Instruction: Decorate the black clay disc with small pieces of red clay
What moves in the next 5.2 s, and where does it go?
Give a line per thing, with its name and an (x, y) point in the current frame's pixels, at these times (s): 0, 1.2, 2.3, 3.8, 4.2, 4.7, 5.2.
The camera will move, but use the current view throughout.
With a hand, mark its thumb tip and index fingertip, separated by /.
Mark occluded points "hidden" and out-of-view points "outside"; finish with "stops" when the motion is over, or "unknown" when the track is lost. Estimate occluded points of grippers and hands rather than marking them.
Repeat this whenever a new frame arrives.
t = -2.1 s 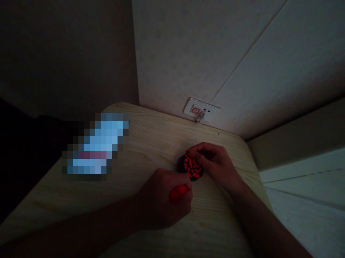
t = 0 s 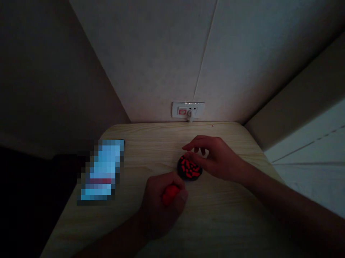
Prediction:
red clay lump: (170, 195) (171, 186) (170, 192) (174, 195) (176, 198) (173, 190) (176, 191)
left hand: (186, 189)/(183, 200) (193, 182)/(196, 186) (190, 186)/(189, 200) (190, 195)/(191, 198) (189, 197)/(191, 201) (187, 188)/(188, 190) (197, 190)/(198, 189)
right hand: (188, 153)/(183, 152) (195, 182)/(188, 176) (198, 191)/(192, 188) (199, 195)/(196, 199) (202, 203)/(199, 209) (213, 177)/(210, 190) (213, 163)/(208, 154)

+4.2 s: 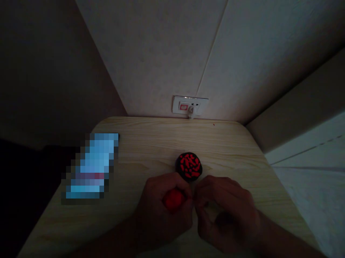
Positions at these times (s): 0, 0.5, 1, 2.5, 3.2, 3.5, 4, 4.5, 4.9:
red clay lump: (174, 200) (170, 191) (173, 192) (179, 198) stops
small red clay piece: hidden hidden (204, 158) (207, 150) (206, 136) (187, 124) (189, 130) (190, 137) (191, 134)
left hand: (187, 199)/(189, 204) (186, 190)/(187, 193) (196, 192)/(197, 191) (206, 203)/(206, 203) (202, 196)/(191, 214) (202, 196)/(195, 213) stops
right hand: (201, 207)/(199, 215) (215, 180)/(211, 193) (215, 164)/(211, 154) (214, 148)/(208, 146) (208, 135)/(206, 140) (186, 122)/(186, 127) (187, 133)/(189, 135) (188, 139)/(191, 140) (189, 133)/(195, 145)

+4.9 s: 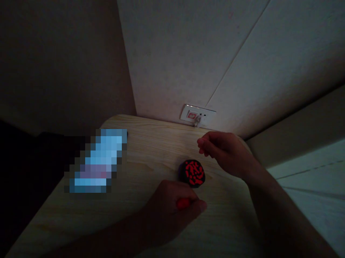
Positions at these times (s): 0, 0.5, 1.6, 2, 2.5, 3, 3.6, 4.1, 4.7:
small red clay piece: (199, 142) (199, 141) (194, 149) (195, 148) (195, 146) (195, 142) (198, 142) (194, 144) (196, 151)
right hand: (197, 141)/(201, 153) (198, 141)/(200, 156) (194, 149)/(197, 155) (196, 143)/(204, 159) (196, 146)/(195, 150) (199, 145)/(194, 145) (199, 144)/(200, 148) (198, 146)/(193, 146) (197, 151)/(197, 151)

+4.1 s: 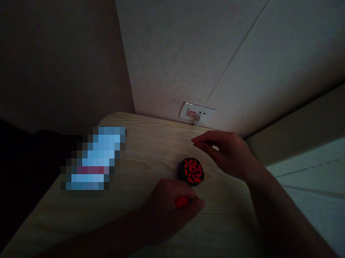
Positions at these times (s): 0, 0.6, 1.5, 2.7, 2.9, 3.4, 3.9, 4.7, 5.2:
small red clay piece: (194, 142) (195, 149) (194, 148) (188, 154) (187, 157) stops
right hand: (197, 144)/(192, 144) (196, 150)/(196, 150) (194, 149)/(196, 153) (193, 154)/(190, 160) (194, 157)/(186, 162) (195, 159)/(186, 162) (196, 159)/(190, 163) stops

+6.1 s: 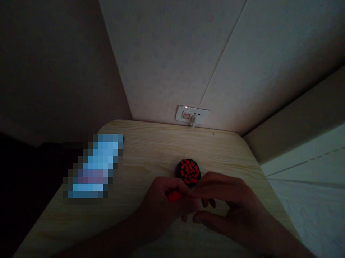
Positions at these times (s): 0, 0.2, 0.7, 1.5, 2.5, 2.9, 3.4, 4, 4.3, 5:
small red clay piece: hidden hidden hidden (207, 167) (205, 164) (205, 162) (204, 166) (204, 164) (204, 164) (200, 171)
left hand: (207, 207)/(192, 208) (209, 221)/(189, 212) (206, 212)/(189, 216) (199, 205)/(190, 217) stops
right hand: (194, 219)/(187, 208) (193, 217)/(186, 214) (220, 155)/(214, 168) (202, 170)/(207, 169) (214, 163)/(210, 176) (208, 166)/(202, 163) (202, 172)/(202, 165) (208, 168)/(202, 169) (207, 168)/(203, 170) (200, 173)/(200, 168)

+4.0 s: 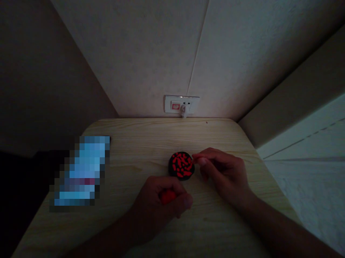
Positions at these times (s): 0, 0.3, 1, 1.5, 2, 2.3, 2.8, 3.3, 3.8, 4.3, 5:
small red clay piece: (195, 156) (195, 156) (192, 164) (197, 168) (198, 175) (197, 176) (193, 156) (195, 156) (196, 157) (191, 152) (197, 141)
right hand: (199, 159)/(194, 161) (198, 160)/(195, 162) (192, 166)/(192, 161) (191, 175)/(201, 171) (189, 183)/(196, 179) (189, 185)/(196, 179) (201, 167)/(192, 158) (206, 160)/(204, 169) (196, 163)/(194, 159) (200, 157)/(195, 153) (200, 141)/(197, 145)

